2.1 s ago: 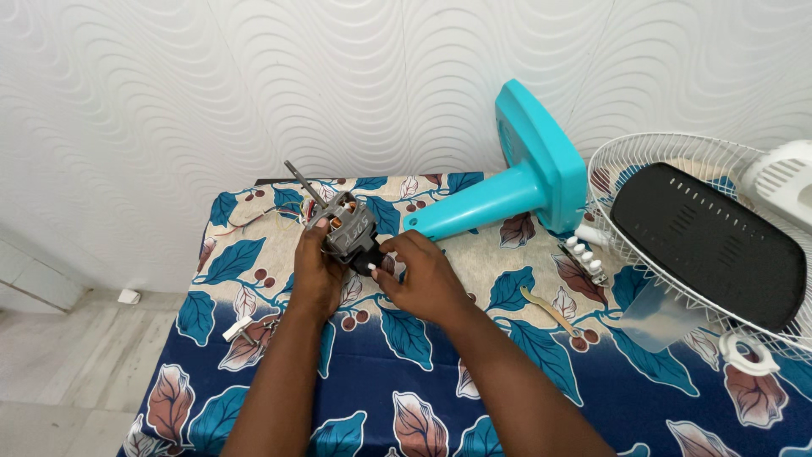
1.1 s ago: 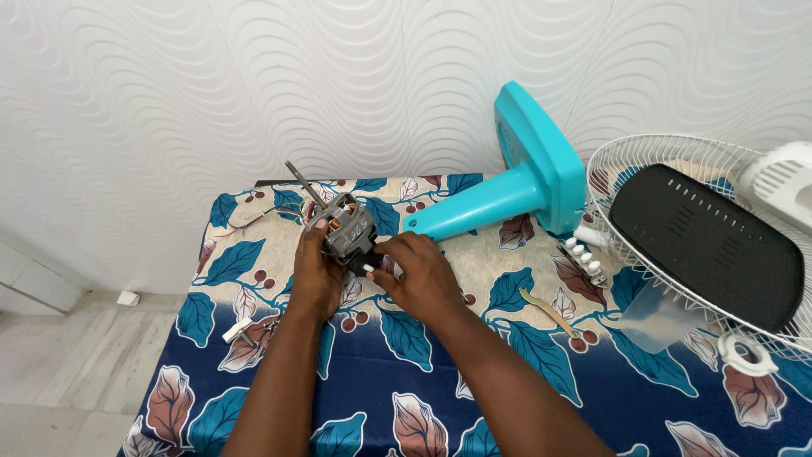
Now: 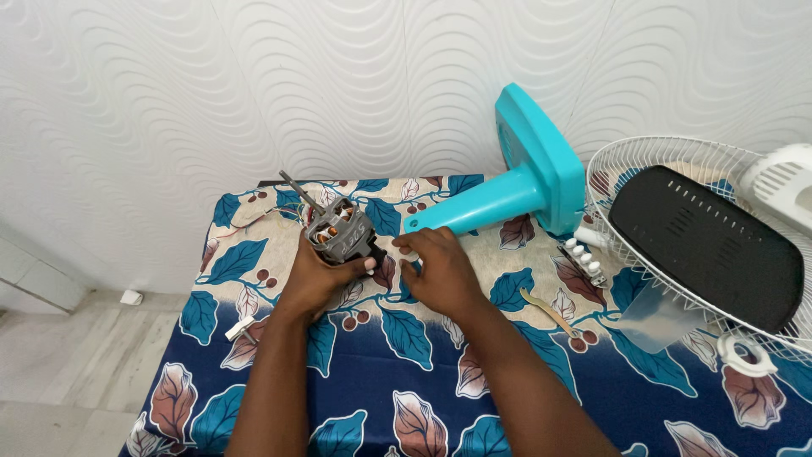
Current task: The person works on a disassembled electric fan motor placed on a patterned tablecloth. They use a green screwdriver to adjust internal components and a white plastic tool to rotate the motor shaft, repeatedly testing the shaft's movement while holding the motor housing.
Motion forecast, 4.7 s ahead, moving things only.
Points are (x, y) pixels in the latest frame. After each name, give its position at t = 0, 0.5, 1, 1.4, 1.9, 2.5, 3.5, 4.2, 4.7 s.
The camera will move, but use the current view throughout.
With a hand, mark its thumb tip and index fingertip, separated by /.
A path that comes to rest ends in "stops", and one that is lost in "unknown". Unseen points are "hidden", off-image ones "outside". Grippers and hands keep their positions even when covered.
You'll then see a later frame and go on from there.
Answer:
grey metal fan motor: (340, 231) (340, 230) (340, 230) (340, 229) (355, 229) (355, 226) (373, 237) stops
small white plastic pin: (410, 256) (420, 269) stops
left hand: (372, 265)/(347, 218) (366, 261)/(339, 218) (364, 263)/(340, 220) (365, 261)/(342, 218) (368, 263)/(353, 231) (359, 255)/(339, 219) (365, 270)/(353, 229) (354, 255)/(366, 237) (357, 284)/(343, 232)
right hand: (406, 267)/(397, 242) (441, 248)/(436, 238) (425, 273)/(441, 261) (424, 266)/(433, 255) (409, 261)/(411, 243) (401, 265)/(405, 215) (397, 270)/(397, 227) stops

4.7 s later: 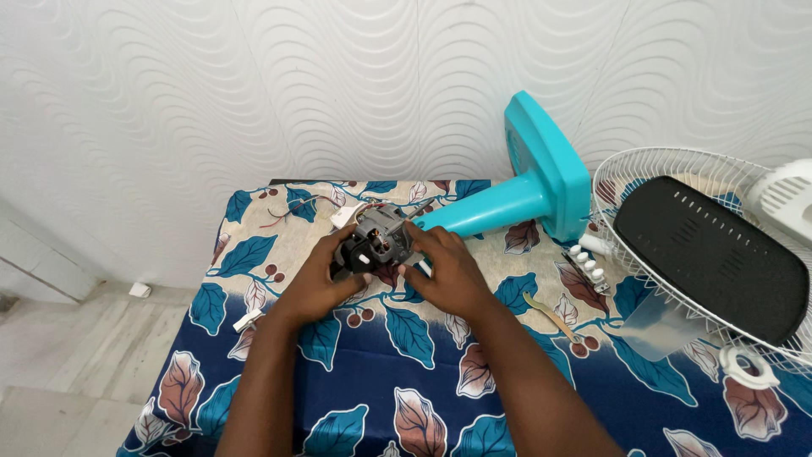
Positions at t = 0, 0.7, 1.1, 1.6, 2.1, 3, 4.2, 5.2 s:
left hand: (363, 280)/(351, 229) (363, 270)/(341, 228) (292, 275)/(296, 270) (281, 290)/(291, 278) (288, 296)/(285, 287) (298, 273)/(300, 271) (367, 272)/(348, 235) (367, 273)/(354, 240)
right hand: (403, 270)/(408, 221) (404, 268)/(407, 221) (409, 254)/(417, 229) (402, 256)/(410, 242) (400, 259)/(407, 246) (398, 259)/(402, 246) (382, 260)/(378, 246) (373, 255)/(375, 249)

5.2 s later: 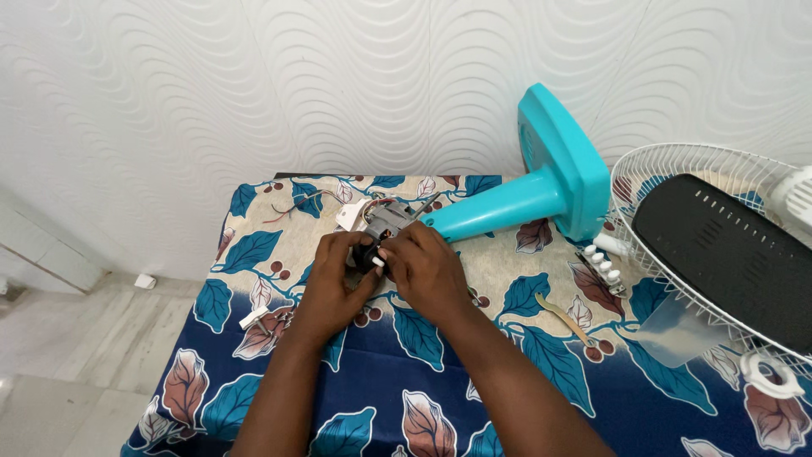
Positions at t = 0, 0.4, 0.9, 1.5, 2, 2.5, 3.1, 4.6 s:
green screwdriver: hidden hidden hidden hidden hidden (441, 266) (430, 254) (426, 232)
small white plastic pin: hidden hidden hidden hidden hidden (427, 284) (414, 272) (419, 301)
left hand: (378, 272)/(364, 237) (378, 275)/(365, 240) (378, 280)/(367, 242) (380, 278)/(364, 239) (377, 275)/(361, 236) (368, 264)/(350, 229) (369, 268)/(356, 233) (380, 278)/(377, 238)
right hand: (384, 253)/(386, 247) (381, 254)/(387, 249) (381, 259)/(389, 247) (379, 260)/(390, 251) (392, 256)/(404, 252) (434, 296)/(452, 263) (418, 265)/(435, 255) (402, 235)/(404, 236)

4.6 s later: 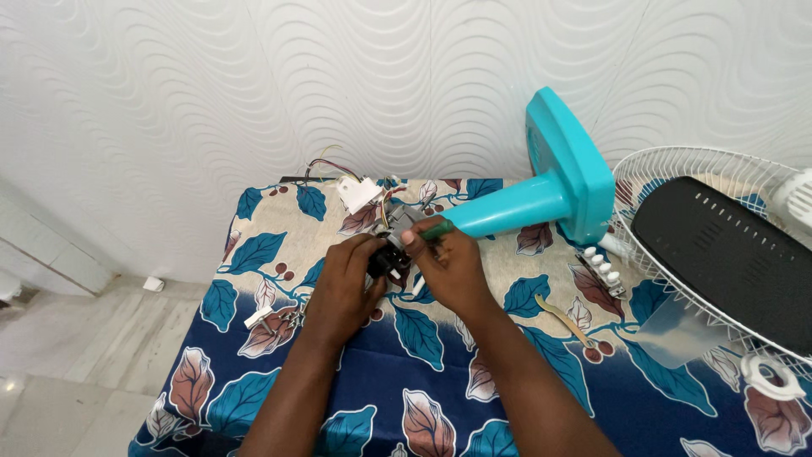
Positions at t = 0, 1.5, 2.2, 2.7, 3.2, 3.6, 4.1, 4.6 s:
grey metal fan motor: (397, 235) (386, 233) (385, 232) (381, 226) (388, 233) stops
green screwdriver: (429, 234) (412, 275) (409, 270) (409, 270) (410, 273) (401, 270) (390, 274) (382, 281)
left hand: (383, 279)/(380, 240) (375, 271)/(362, 234) (373, 265)/(354, 236) (371, 261)/(350, 236) (387, 272)/(360, 240) (377, 264)/(362, 237) stops
right hand: (405, 237)/(407, 238) (413, 291)/(416, 275) (418, 281)/(418, 271) (420, 282)/(421, 274) (420, 288)/(421, 276) (412, 281)/(414, 270) (382, 280)/(390, 275) (381, 282)/(384, 276)

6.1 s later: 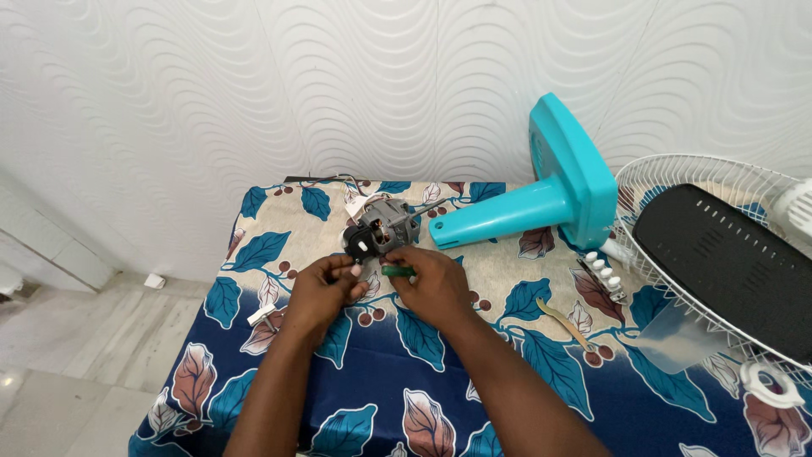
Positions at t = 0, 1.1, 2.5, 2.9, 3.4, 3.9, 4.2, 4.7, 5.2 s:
green screwdriver: (393, 270) (397, 268) (398, 268) (395, 274) (395, 275) (437, 239) (427, 257) (392, 291) (380, 291)
left hand: (358, 268)/(356, 261) (379, 271)/(376, 265) (380, 279)/(375, 271) (376, 278)/(357, 253) (375, 273)/(367, 234) (375, 273)/(373, 231) (378, 276)/(377, 233) (374, 273)/(365, 233) (375, 303)/(377, 289)
right hand: (389, 271)/(390, 255) (388, 276)/(394, 262) (387, 280)/(397, 266) (387, 282)/(396, 267) (387, 283)/(395, 269) (423, 234)/(417, 260) (406, 264)/(407, 263) (394, 297)/(387, 277) (385, 296)/(373, 279)

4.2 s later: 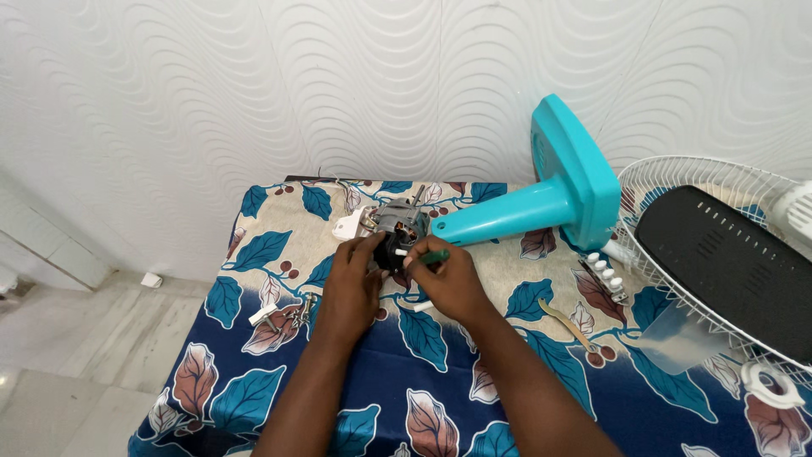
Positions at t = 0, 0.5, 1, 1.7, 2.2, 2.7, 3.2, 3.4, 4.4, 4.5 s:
green screwdriver: (430, 258) (395, 291) (382, 291) (357, 296) (361, 290) (364, 288) (362, 288) (362, 289) stops
left hand: (381, 275)/(380, 232) (377, 273)/(368, 233) (378, 303)/(380, 289) (356, 303)/(354, 303) (357, 294)/(362, 290) (352, 293)/(362, 290) (350, 294)/(362, 289) (351, 295)/(363, 288) (363, 305)/(369, 288) (361, 307)/(370, 287)
right hand: (409, 264)/(410, 263) (397, 297)/(390, 277) (388, 296)/(377, 279) (390, 277)/(394, 230) (401, 267)/(398, 232) (405, 266)/(399, 234) (401, 270)/(400, 234) (402, 271)/(401, 235) (401, 277)/(401, 235) (401, 278)/(401, 236)

